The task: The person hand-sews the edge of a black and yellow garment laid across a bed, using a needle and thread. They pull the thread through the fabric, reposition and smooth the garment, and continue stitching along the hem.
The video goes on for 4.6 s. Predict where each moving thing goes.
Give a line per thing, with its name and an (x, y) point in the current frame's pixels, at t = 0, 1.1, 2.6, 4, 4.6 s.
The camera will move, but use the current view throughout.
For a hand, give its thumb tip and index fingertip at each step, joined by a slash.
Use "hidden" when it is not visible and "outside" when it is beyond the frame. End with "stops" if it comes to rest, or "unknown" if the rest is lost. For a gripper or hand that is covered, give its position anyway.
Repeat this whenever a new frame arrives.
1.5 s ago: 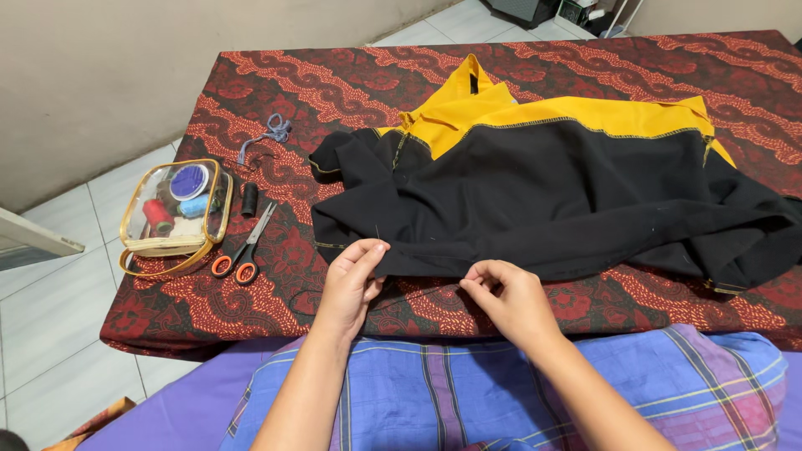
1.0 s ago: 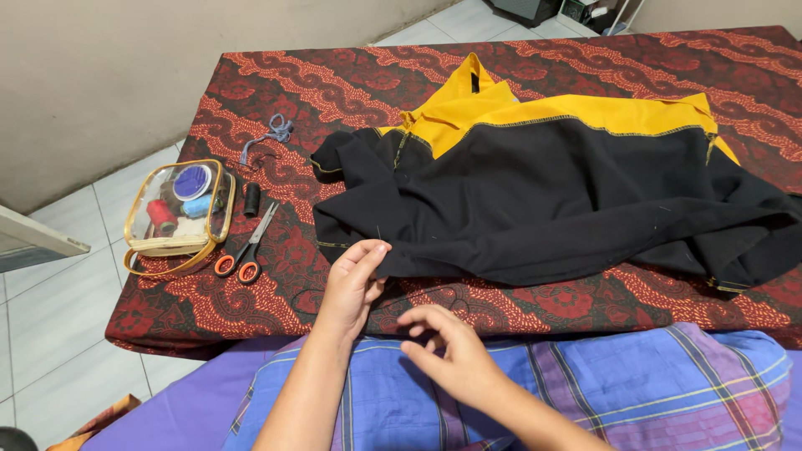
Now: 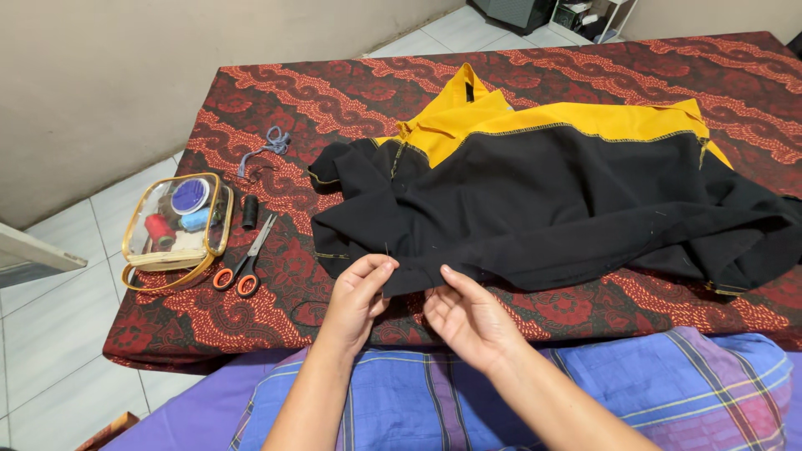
sewing needle with black thread: (388, 251) (367, 248) (350, 244) (348, 245) (380, 254)
left hand: (388, 266)/(394, 266) (367, 263)/(373, 262) (350, 256)/(357, 256) (350, 257)/(356, 257) (378, 268)/(383, 267)
right hand: (447, 270)/(444, 274) (517, 294)/(517, 285) (629, 271)/(630, 262) (735, 252)/(753, 247) (710, 232)/(719, 226)

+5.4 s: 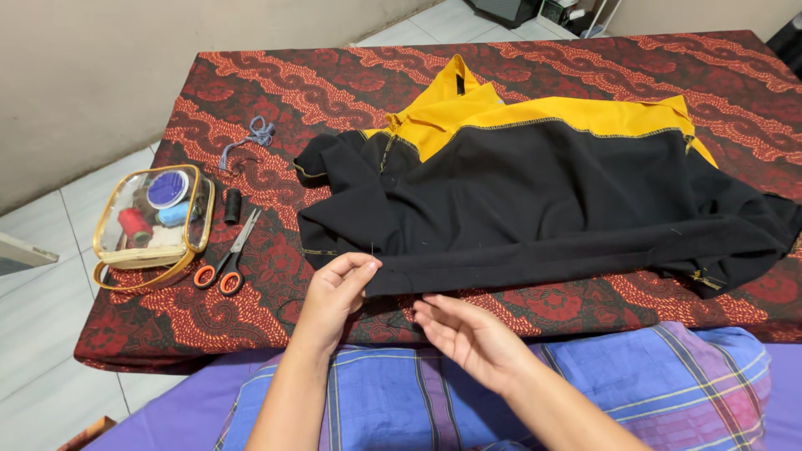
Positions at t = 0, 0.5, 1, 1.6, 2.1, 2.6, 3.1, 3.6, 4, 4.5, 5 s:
sewing needle with black thread: (373, 252) (380, 254) (428, 264) (441, 277) stops
left hand: (371, 266)/(376, 265) (378, 268)/(383, 268) (408, 282)/(417, 267) (425, 292)/(430, 273) (426, 295)/(428, 276) (431, 298)/(433, 278) stops
right hand: (445, 301)/(428, 301) (430, 270)/(421, 274) (459, 266)/(450, 272) (456, 280)/(452, 271) (457, 280)/(454, 270) (457, 282)/(454, 276) (463, 277)/(455, 269) (459, 276)/(454, 268) (461, 274)/(458, 275) (457, 273)/(459, 273) (456, 277)/(451, 265)

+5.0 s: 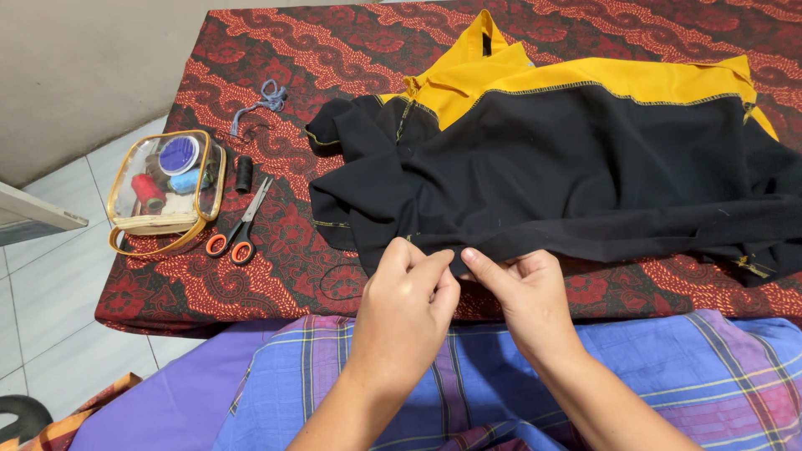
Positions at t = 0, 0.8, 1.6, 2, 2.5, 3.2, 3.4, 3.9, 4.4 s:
right hand: (472, 254)/(467, 241) (482, 249)/(475, 253) (489, 248)/(479, 259) (491, 249)/(483, 259) (490, 250)/(481, 257) (483, 254)/(473, 256) (484, 255)/(475, 256) stops

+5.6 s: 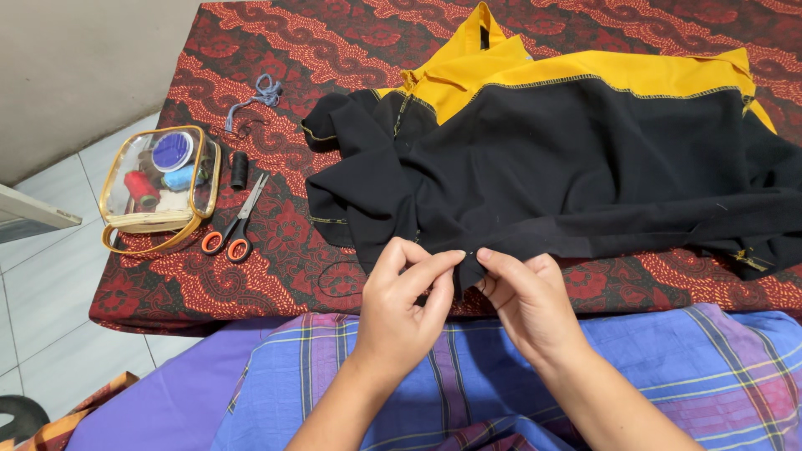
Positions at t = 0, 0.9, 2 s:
right hand: (490, 251)/(480, 260) (471, 264)/(478, 254) (481, 247)/(482, 241)

